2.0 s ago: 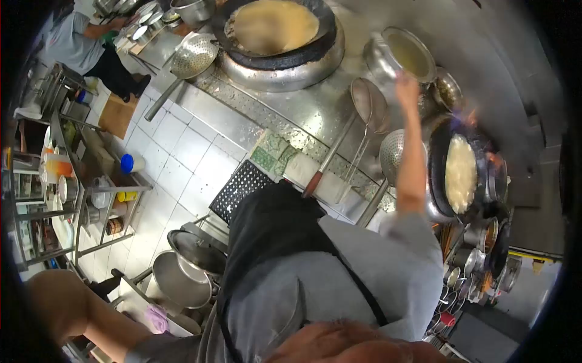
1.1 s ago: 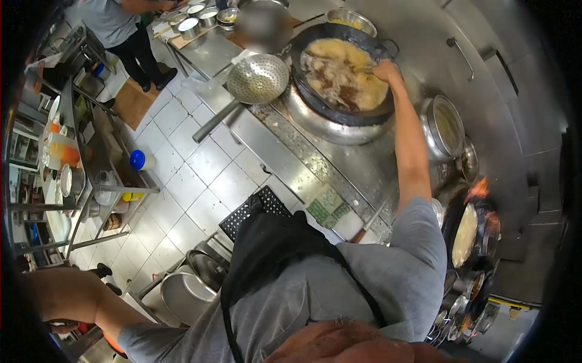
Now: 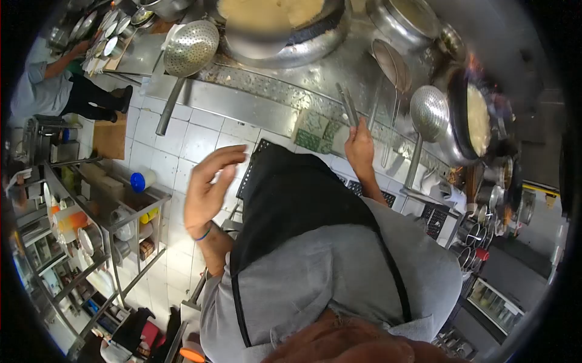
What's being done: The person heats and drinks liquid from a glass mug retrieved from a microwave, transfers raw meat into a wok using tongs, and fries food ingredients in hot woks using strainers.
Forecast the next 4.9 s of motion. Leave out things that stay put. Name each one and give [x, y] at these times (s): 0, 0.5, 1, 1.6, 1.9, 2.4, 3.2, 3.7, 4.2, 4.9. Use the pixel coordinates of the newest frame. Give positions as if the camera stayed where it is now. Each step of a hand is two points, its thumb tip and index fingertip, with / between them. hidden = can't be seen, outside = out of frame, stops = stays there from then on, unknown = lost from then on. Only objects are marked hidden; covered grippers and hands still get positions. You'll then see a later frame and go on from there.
metal tongs: [348, 106] [327, 126] [318, 127] [370, 134] [367, 128] [395, 158] [344, 133] [316, 127] stops
green patterned cloth: [316, 132] [316, 132] [316, 132] [329, 128] [283, 110] [163, 196] [314, 120] [314, 128] stops
wire mesh strainer: [391, 65] [391, 65] [391, 65] [391, 65] [391, 65] [391, 65] [391, 65] [391, 65] [396, 66] outside
left hand: [237, 168]/[241, 158] [439, 237]/[428, 243] [435, 316]/[439, 306] [329, 143]/[331, 114] [278, 121]/[282, 103] [159, 190]/[166, 196] [328, 146]/[323, 122] [253, 182]/[239, 170] [245, 213]/[245, 212] [241, 208]/[241, 210]
right hand: [353, 128]/[362, 117] [330, 148]/[344, 126] [320, 146]/[324, 129] [366, 147]/[373, 135] [360, 148]/[370, 135] [387, 170]/[392, 159] [334, 153]/[355, 135] [344, 136]/[358, 128] [397, 134]/[406, 123] [339, 25]/[337, 15]

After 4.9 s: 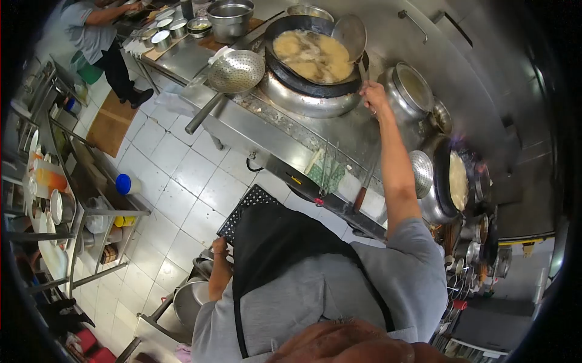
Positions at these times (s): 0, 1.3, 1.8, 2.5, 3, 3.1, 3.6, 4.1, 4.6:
wire mesh strainer: [349, 38] [321, 60] [310, 46] [299, 43] [261, 41] [262, 38] [321, 14] [355, 47] [308, 48]
perforated steel skimmer: [236, 72] [236, 72] [236, 72] [232, 74] [230, 56] [230, 58] [229, 62] [225, 69] [239, 68]
left hand: [228, 238]/[228, 240] [232, 244]/[231, 247] [205, 201]/[207, 200] [224, 106]/[225, 109] [229, 96]/[227, 99] [229, 97]/[227, 100] [225, 99]/[226, 101] [218, 112]/[224, 116] [200, 220]/[201, 225]
right hand: [365, 88]/[363, 81] [347, 93]/[339, 89] [328, 76]/[321, 72] [320, 91]/[315, 86] [274, 121]/[272, 112] [274, 123]/[273, 114] [312, 99]/[314, 91] [350, 95]/[349, 92] [327, 93]/[324, 89]

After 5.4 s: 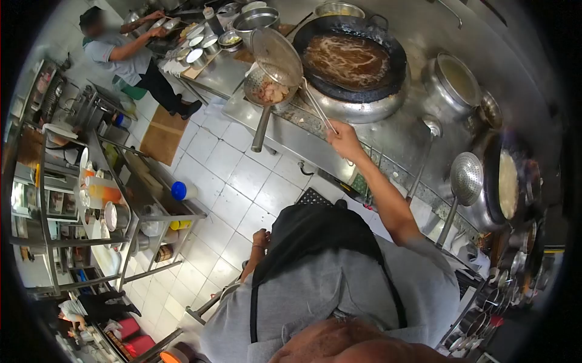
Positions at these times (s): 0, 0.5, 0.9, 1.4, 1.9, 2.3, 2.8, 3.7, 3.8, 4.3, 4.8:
wire mesh strainer: [276, 57] [289, 79] [305, 87] [372, 26] [375, 61] [343, 57] [346, 44] [492, 100] [475, 106] [444, 132] [440, 133]
left hand: [266, 231]/[266, 232] [256, 127]/[267, 132] [262, 125]/[268, 129] [269, 133]/[271, 136] [254, 145]/[265, 149] [307, 188]/[309, 191] [356, 185]/[355, 180] [351, 184]/[348, 180] [351, 183]/[348, 179] [352, 179]/[348, 176] [352, 174]/[348, 173]
right hand: [329, 132]/[324, 126] [342, 152]/[338, 143] [353, 166]/[348, 157] [390, 114]/[387, 108] [388, 109]/[387, 104] [364, 101]/[363, 96] [384, 96]/[378, 89] [475, 155]/[475, 152] [457, 171]/[459, 166] [426, 190]/[436, 183] [410, 187]/[421, 179]

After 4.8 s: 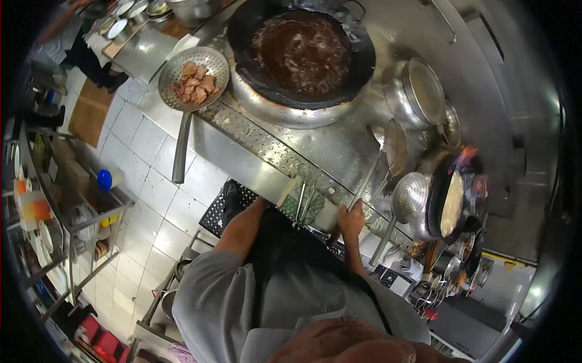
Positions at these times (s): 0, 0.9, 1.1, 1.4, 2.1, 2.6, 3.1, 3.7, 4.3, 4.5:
perforated steel skimmer: [194, 79] [188, 81] [175, 65] [175, 88] [173, 88] [192, 79] [205, 88] stops
long steel ladle with wooden grip: [381, 136] [218, 28] [189, 35] [196, 37] [174, 94] [270, 50] [418, 248] [379, 344] outside outside
left hand: [283, 180]/[278, 176] [185, 146]/[183, 145] [182, 155]/[178, 151] [183, 160]/[183, 155] [181, 165]/[178, 164] [177, 152]/[199, 150] [293, 238]/[292, 239] [359, 296]/[356, 293] [414, 352]/[402, 351] [420, 354]/[409, 355]
right hand: [347, 208]/[360, 200] [264, 175]/[269, 149] [236, 155]/[240, 129] [238, 167]/[243, 140] [219, 171]/[203, 169] [293, 240]/[284, 211] [358, 327]/[363, 316] [347, 354]/[350, 350] outside outside

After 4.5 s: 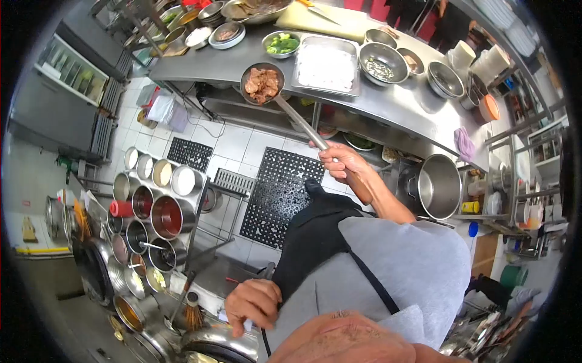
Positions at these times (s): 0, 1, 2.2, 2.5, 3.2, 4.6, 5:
long steel ladle with wooden grip: [262, 83] [388, 19] [235, 356] outside outside stops
left hand: [238, 334]/[269, 322] [300, 158]/[310, 162] [426, 346]/[416, 331] [455, 349]/[444, 344] unknown
right hand: [323, 155]/[314, 145] [402, 77]/[405, 66] [322, 291]/[303, 294] [356, 348]/[346, 355] [378, 346]/[375, 352] [330, 298]/[328, 298] [263, 319]/[263, 316]

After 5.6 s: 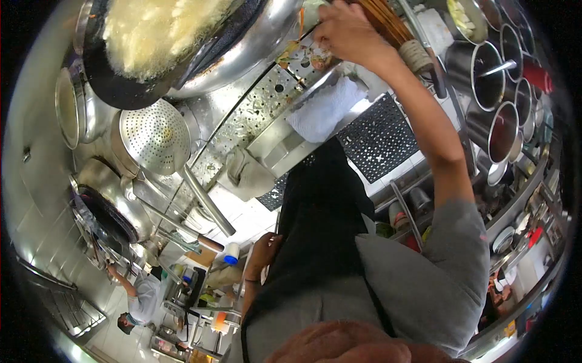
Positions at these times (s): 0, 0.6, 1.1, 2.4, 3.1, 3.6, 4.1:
left hand: [280, 237]/[278, 237] [284, 226]/[283, 228] [284, 222]/[282, 224] [308, 261]/[308, 260] [314, 244]/[320, 242] [310, 278]/[315, 274] [368, 313]/[366, 309]
right hand: [327, 40]/[322, 37] [447, 119]/[439, 119] [454, 143]/[450, 139] [226, 318]/[220, 313] [178, 292]/[176, 288] [176, 258]/[173, 258] [211, 307]/[210, 308]

